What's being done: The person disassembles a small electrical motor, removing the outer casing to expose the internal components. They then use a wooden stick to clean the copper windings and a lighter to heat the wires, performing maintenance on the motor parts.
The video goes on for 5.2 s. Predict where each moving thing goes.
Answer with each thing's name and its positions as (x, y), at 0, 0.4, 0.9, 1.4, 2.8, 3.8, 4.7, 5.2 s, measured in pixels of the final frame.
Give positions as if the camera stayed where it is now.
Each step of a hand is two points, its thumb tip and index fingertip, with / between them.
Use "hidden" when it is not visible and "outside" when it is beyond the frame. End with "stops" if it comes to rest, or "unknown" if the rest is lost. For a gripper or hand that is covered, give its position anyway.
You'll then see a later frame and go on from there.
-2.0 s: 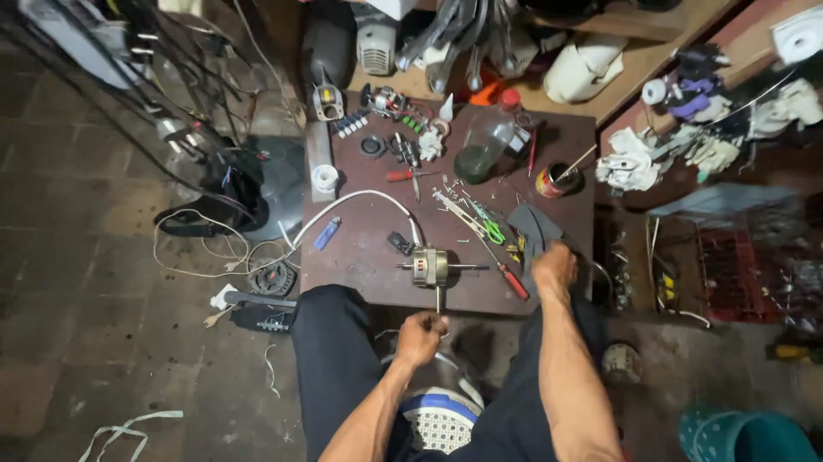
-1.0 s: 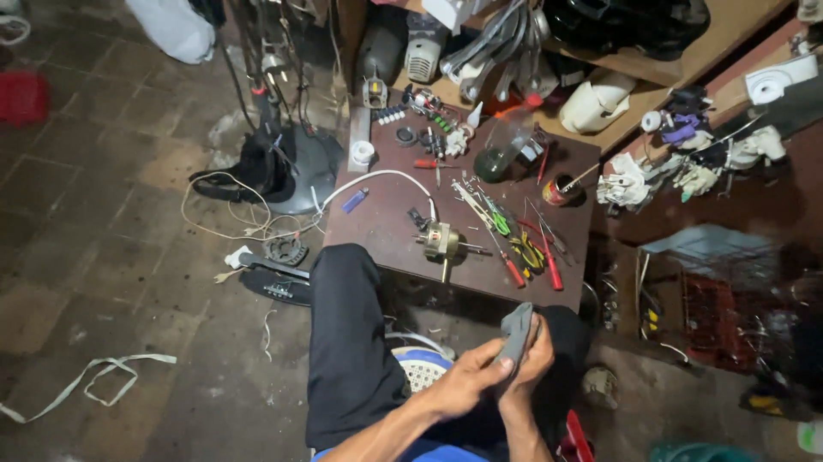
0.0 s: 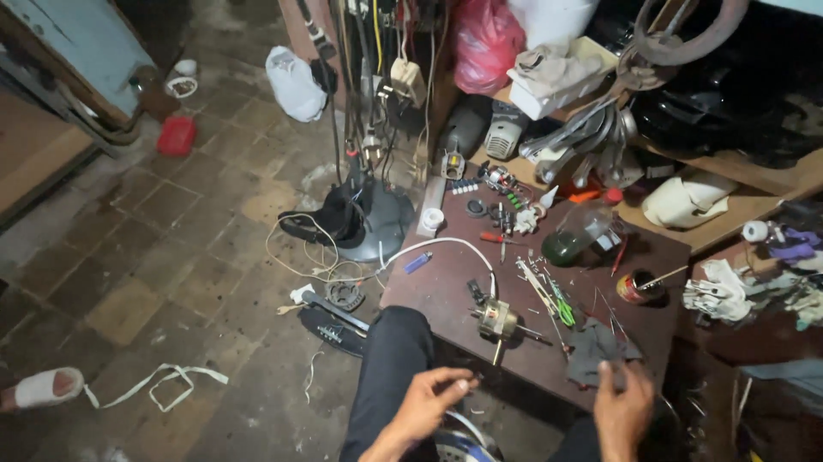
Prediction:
black power plug with cord: hidden hidden hidden (415, 105) (505, 262) (498, 262) stops
left hand: (468, 383)/(473, 375) (471, 159)/(468, 152) (433, 104)/(403, 108) (443, 99)/(422, 101) (518, 265)/(507, 246) (476, 435)/(463, 424) (472, 420)/(469, 409) (492, 406)/(491, 404)
right hand: (604, 367)/(620, 364) (590, 368)/(594, 369) (588, 367)/(586, 369) (589, 364)/(589, 369) (584, 369)/(584, 375) (473, 434)/(474, 439) (535, 388)/(535, 394) (607, 374)/(609, 367)

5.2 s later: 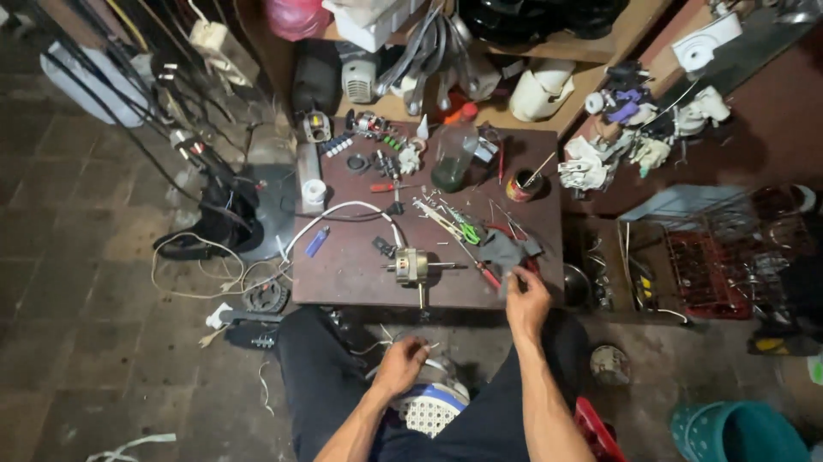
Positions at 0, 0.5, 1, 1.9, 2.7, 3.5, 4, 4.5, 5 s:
grey cloth rag: (507, 254) (474, 342) (449, 362) (471, 340) (499, 260) (509, 271) (506, 269) (519, 246) (529, 254)
left hand: (428, 348)/(427, 346) (451, 316)/(450, 343) (432, 321)/(447, 341) (454, 351)/(484, 361) (418, 342)/(419, 341) (402, 309)/(407, 311) (401, 309)/(406, 311) (398, 321)/(398, 320) (431, 296)/(400, 272)
right hand: (513, 277)/(513, 269) (461, 344)/(457, 335) (437, 387)/(439, 322) (475, 335)/(469, 327) (492, 296)/(509, 279) (471, 326)/(472, 320) (494, 306)/(504, 295) (525, 260)/(539, 244) (482, 288)/(484, 272)

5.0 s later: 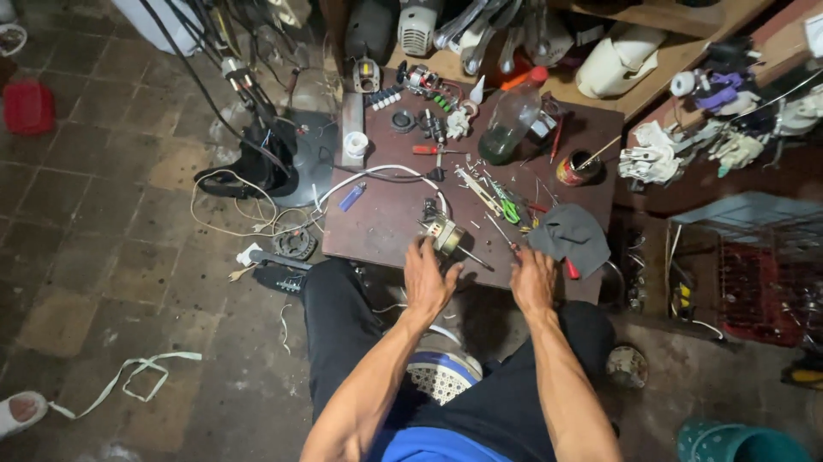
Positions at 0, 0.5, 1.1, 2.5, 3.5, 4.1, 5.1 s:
long red-handled screwdriver: (513, 246) (503, 272) (491, 251) (479, 233) (459, 237) (464, 238) (457, 230)
left hand: (462, 268)/(434, 238) (448, 257)/(443, 216) (447, 255)/(444, 217) (448, 256)/(449, 218) (444, 255)/(444, 218) stops
right hand: (514, 267)/(519, 252) (498, 277)/(498, 267) (479, 267)/(474, 255) (478, 258)/(484, 250) (466, 251)/(468, 253) (463, 247)/(472, 241) (460, 245)/(458, 246)

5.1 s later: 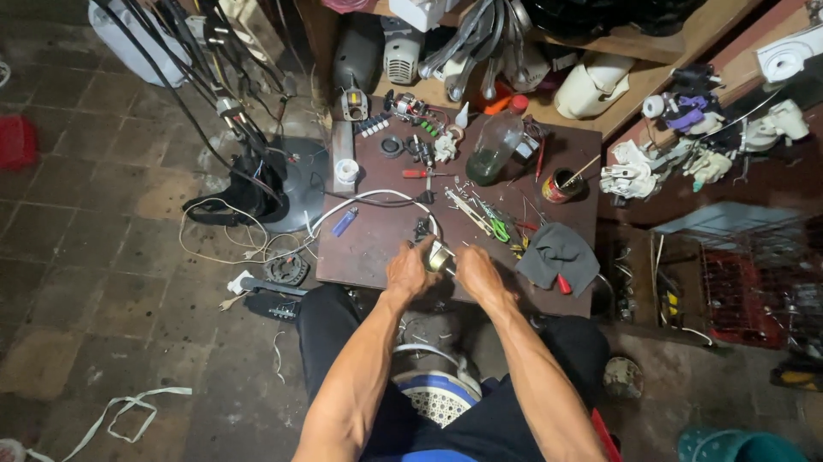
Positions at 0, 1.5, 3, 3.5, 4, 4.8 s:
small electric motor: (433, 257) (444, 258) (435, 261) (402, 242) (431, 250) (447, 265)
long red-handled screwdriver: (451, 254) (501, 295) (503, 341) (503, 342) (504, 335) (474, 284)
left hand: (439, 277)/(435, 238) (456, 276)/(441, 243) (443, 283)/(413, 258) (405, 263)/(408, 240) (475, 273)/(468, 255) (457, 275)/(454, 242)
right hand: (453, 266)/(451, 267) (467, 256)/(471, 255) (494, 317)/(491, 305) (494, 318)/(491, 306) (506, 319)/(506, 306) (482, 299)/(478, 283)

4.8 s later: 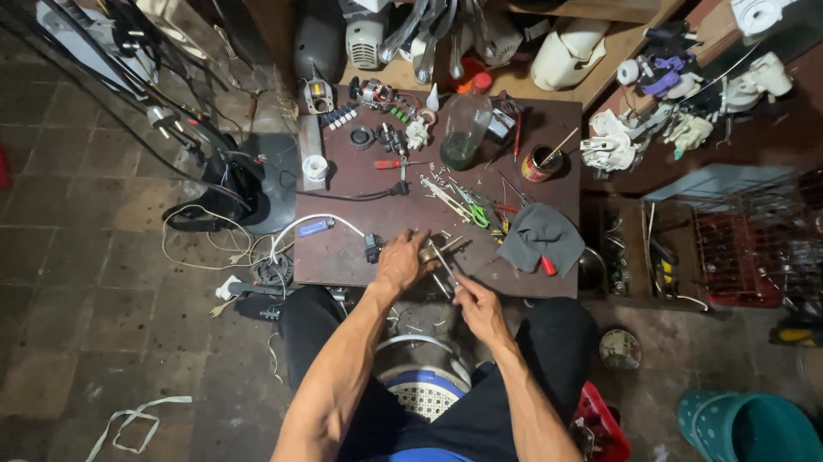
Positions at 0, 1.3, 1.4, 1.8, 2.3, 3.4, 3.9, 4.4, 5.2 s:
long red-handled screwdriver: (451, 276) (458, 266) (455, 262) (445, 260) (441, 253) (444, 253) (445, 250) (457, 245) (474, 236)
left hand: (434, 267)/(429, 233) (436, 265)/(427, 234) (435, 266)/(426, 233) (435, 266)/(426, 234) (435, 267)/(427, 235) (425, 269)/(423, 238) (423, 237)/(425, 231) (426, 242)/(424, 240) (427, 224)/(416, 221)
right hand: (460, 291)/(455, 275) (456, 282)/(466, 274) (454, 276)/(465, 270) (438, 269)/(450, 269) (443, 261)/(447, 258) (445, 261)/(446, 252) (446, 260)/(444, 251) (434, 247)/(437, 247) (464, 236)/(473, 232)

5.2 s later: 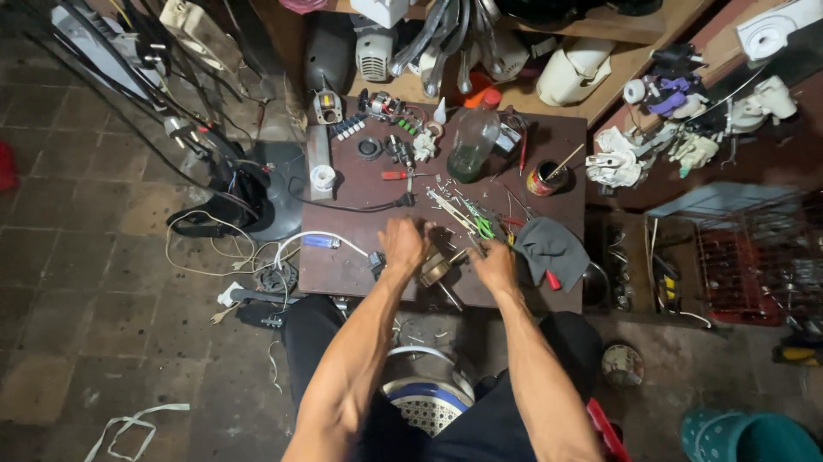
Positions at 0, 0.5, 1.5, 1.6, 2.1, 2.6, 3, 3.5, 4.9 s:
small electric motor: (433, 267) (429, 267) (403, 287) (403, 286) (397, 296) (379, 290) (374, 283) (377, 283) (343, 302)
long red-handled screwdriver: (480, 249) (481, 291) stops
metal motor end cover: hidden hidden (366, 293) (364, 293) (363, 282) (402, 264) (386, 270) stops
stator with copper windings: hidden hidden hidden hidden (395, 294) (378, 288) (373, 281) (377, 280) (428, 241)
left hand: (433, 235)/(422, 232) (415, 284)/(427, 291) (426, 311)/(385, 274) (423, 312)/(387, 274) (422, 313)/(387, 273) (415, 312)/(375, 268) (408, 304)/(364, 260) (414, 304)/(368, 258) (367, 335)/(343, 273)
right hand: (469, 248)/(478, 245) (441, 244)/(449, 228) (391, 315)/(411, 264) (390, 315)/(408, 263) (394, 301)/(412, 247) (427, 276)/(426, 240) (431, 252)/(435, 243) (421, 285)/(426, 247) (406, 265)/(433, 208)

